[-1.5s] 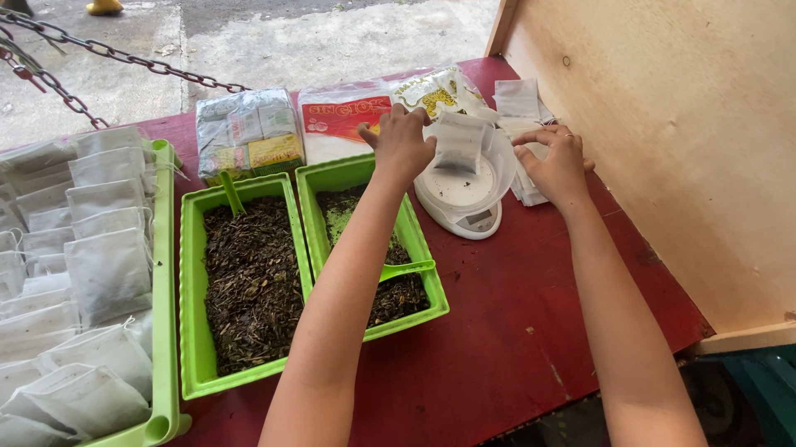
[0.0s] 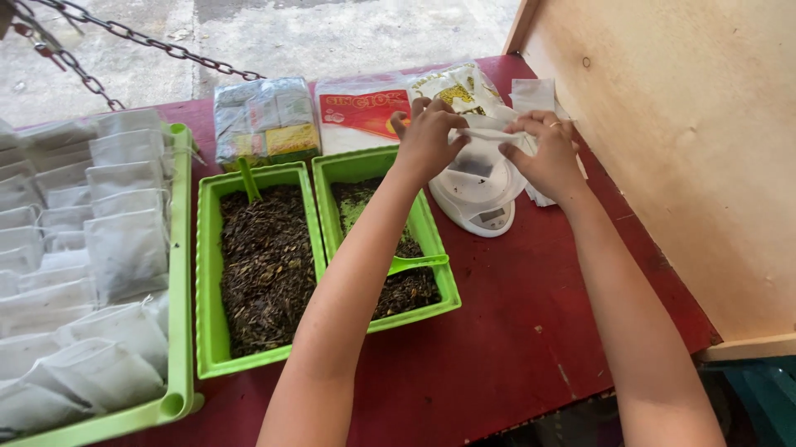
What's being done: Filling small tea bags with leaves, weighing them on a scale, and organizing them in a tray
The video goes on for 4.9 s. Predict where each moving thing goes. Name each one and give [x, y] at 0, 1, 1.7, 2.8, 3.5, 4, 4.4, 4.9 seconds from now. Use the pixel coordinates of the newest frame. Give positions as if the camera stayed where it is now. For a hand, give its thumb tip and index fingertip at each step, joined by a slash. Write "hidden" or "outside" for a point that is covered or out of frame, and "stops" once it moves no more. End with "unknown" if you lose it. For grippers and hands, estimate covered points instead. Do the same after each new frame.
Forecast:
white filter tea bag: [476, 147] [122, 225] [116, 263] [111, 271] stops
white filter tea bag: hidden [518, 190] [518, 190] hidden [558, 150] [557, 161] [351, 132] [246, 196]
left hand: [465, 140]/[467, 131] [71, 214]/[73, 212] [74, 257]/[58, 225] [482, 153]/[477, 140] [550, 179]/[546, 162] [553, 150]/[532, 145] [363, 104]/[379, 141] [268, 157]/[271, 143]
right hand: [501, 150]/[507, 137] [160, 209]/[158, 190] [149, 254]/[130, 225] [506, 124]/[506, 121] [552, 176]/[551, 169] [561, 128]/[564, 128] [390, 131]/[388, 119] [330, 140]/[328, 138]

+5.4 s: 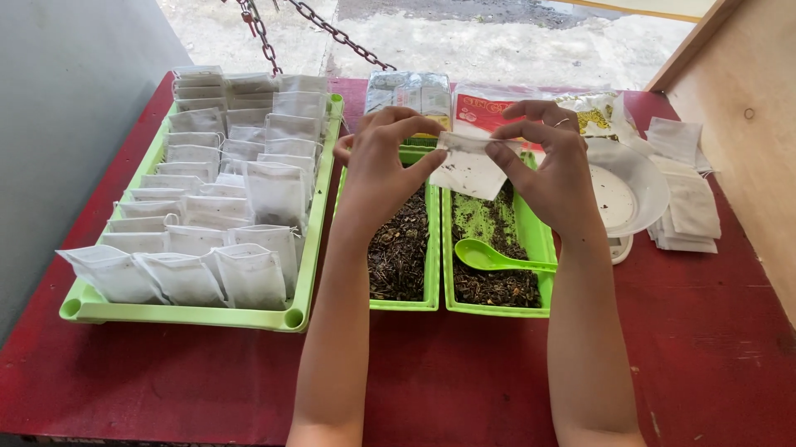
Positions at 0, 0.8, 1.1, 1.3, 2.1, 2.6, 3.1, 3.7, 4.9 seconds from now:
white filter tea bag: [470, 166] [485, 187] [487, 184] [483, 184] [472, 171] [473, 168] [484, 173] [483, 176] [502, 178]
left hand: [444, 158]/[442, 135] [479, 176]/[444, 141] [484, 171]/[458, 158] [471, 164]/[461, 159] [459, 154]/[453, 152] [457, 155]/[454, 151] [490, 176]/[468, 159] [461, 157]/[460, 156] [492, 227]/[477, 153]
right hand: [489, 147]/[492, 143] [476, 161]/[492, 155] [476, 155]/[495, 152] [487, 147]/[487, 154] [483, 168]/[480, 138] [486, 170]/[481, 146] [493, 157]/[506, 152] [505, 157]/[522, 152] [532, 147]/[540, 142]

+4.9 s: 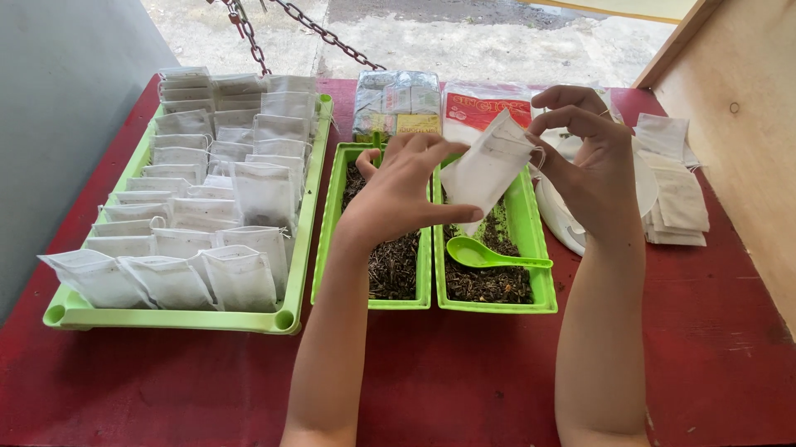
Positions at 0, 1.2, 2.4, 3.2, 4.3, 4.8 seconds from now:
white filter tea bag: [488, 168] [437, 160] [431, 163] [435, 172] [439, 193] [448, 178]
green plastic spoon: [490, 256] [485, 255] [473, 217] [495, 249] [519, 163] [498, 143]
left hand: [481, 221]/[465, 148] [418, 190]/[411, 168] [418, 195]/[406, 176] [419, 201]/[407, 184] [417, 224]/[407, 207] [458, 217]/[437, 201]
right hand: [520, 139]/[528, 134] [507, 259]/[523, 258] [495, 186]/[501, 183] [503, 211]/[504, 216] [581, 125]/[576, 138] [547, 129]/[535, 137]

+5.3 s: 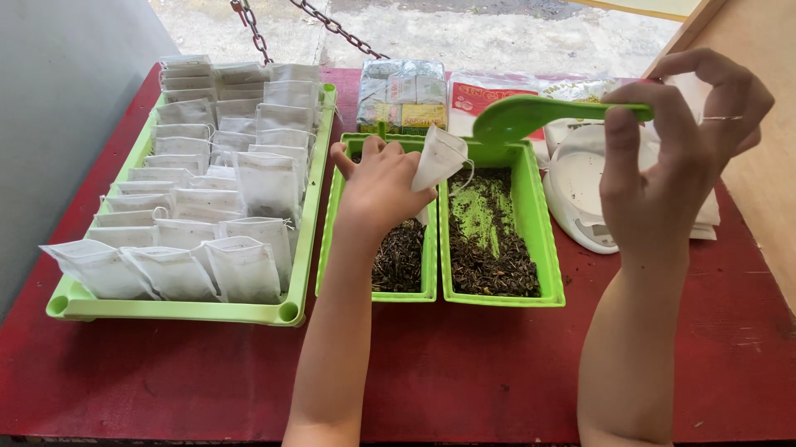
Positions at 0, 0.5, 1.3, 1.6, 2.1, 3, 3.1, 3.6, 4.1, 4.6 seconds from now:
white filter tea bag: [438, 161] [438, 165] [440, 165] [440, 166] [437, 173] [463, 182] [461, 177] [435, 164] [440, 168] [450, 164]
green plastic spoon: [541, 113] [530, 223] [490, 234] [492, 226] [525, 181] [514, 138] [511, 133] [517, 211] [493, 223] [495, 235]
left hand: [426, 192]/[416, 180] [427, 196]/[412, 190] [432, 195]/[411, 184] [431, 196]/[413, 181] [423, 204]/[408, 200] [467, 214]/[441, 198] [463, 207]/[444, 195] [433, 187]/[411, 187] [436, 197]/[413, 183] [445, 191]/[422, 178]
right hand: [617, 100]/[605, 104] [543, 183]/[540, 180] [502, 193]/[504, 209] [522, 181]/[514, 198] [575, 140]/[580, 160] [569, 121]/[560, 125] [566, 125]/[557, 125] [535, 167]/[549, 164] [531, 185]/[531, 188] [491, 189]/[497, 180]

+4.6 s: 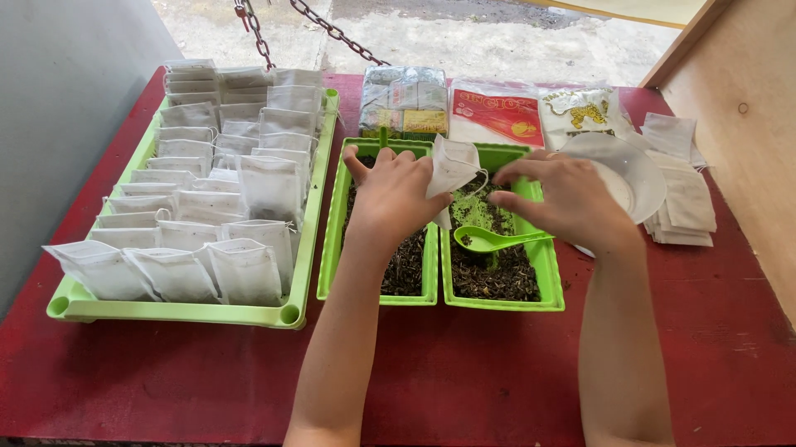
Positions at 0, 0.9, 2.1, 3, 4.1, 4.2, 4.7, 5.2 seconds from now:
white filter tea bag: [451, 169] [484, 170] [488, 145] [507, 135] [503, 137] [509, 139] [512, 148] [517, 144]
left hand: [446, 195]/[424, 183] [462, 164]/[461, 153] [479, 194]/[463, 174] [476, 183]/[470, 180] [483, 192]/[478, 181] [485, 192]/[482, 184] [501, 215]/[485, 166] [495, 160]/[486, 164]
right hand: [492, 194]/[498, 185] [511, 160]/[519, 158] [513, 152]/[518, 134] [490, 189]/[492, 169] [498, 179]/[504, 163] [495, 183]/[503, 164] [508, 162]/[519, 158] [503, 177]/[499, 167]

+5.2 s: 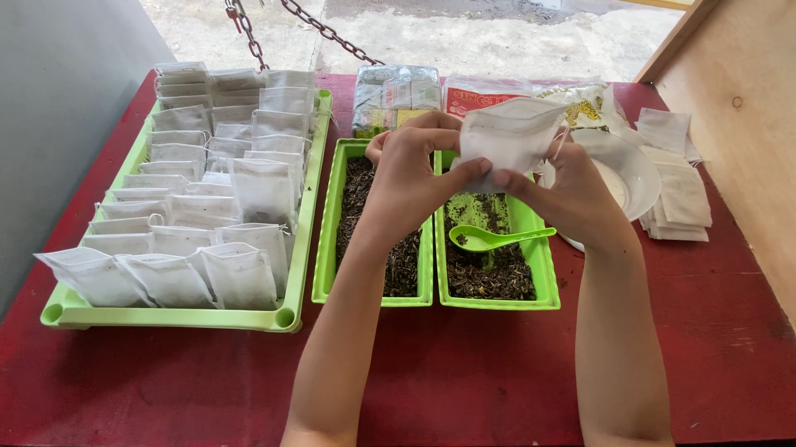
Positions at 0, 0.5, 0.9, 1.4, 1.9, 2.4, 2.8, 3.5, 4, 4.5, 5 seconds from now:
white filter tea bag: [507, 143] [501, 142] [499, 145] [508, 132] [527, 154] [514, 166] [501, 150] [485, 170] [485, 179] [492, 175] [474, 172]
left hand: [486, 160]/[477, 163] [476, 155]/[477, 155] [480, 150]/[475, 162] [495, 195]/[484, 180] [497, 208]/[484, 178] [497, 220]/[491, 185] [490, 191]/[481, 170] [485, 152]/[472, 168] [476, 159]/[476, 153] [498, 177]/[460, 133] [459, 154]/[457, 151]
right hand: [494, 176]/[491, 166] [487, 181]/[488, 171] [482, 198]/[486, 187] [489, 187]/[500, 172] [496, 171]/[517, 133] [493, 183]/[502, 156] [506, 156]/[503, 139] [514, 156]/[518, 146] [507, 161]/[513, 150] [497, 166]/[517, 154] [518, 144]/[503, 142]

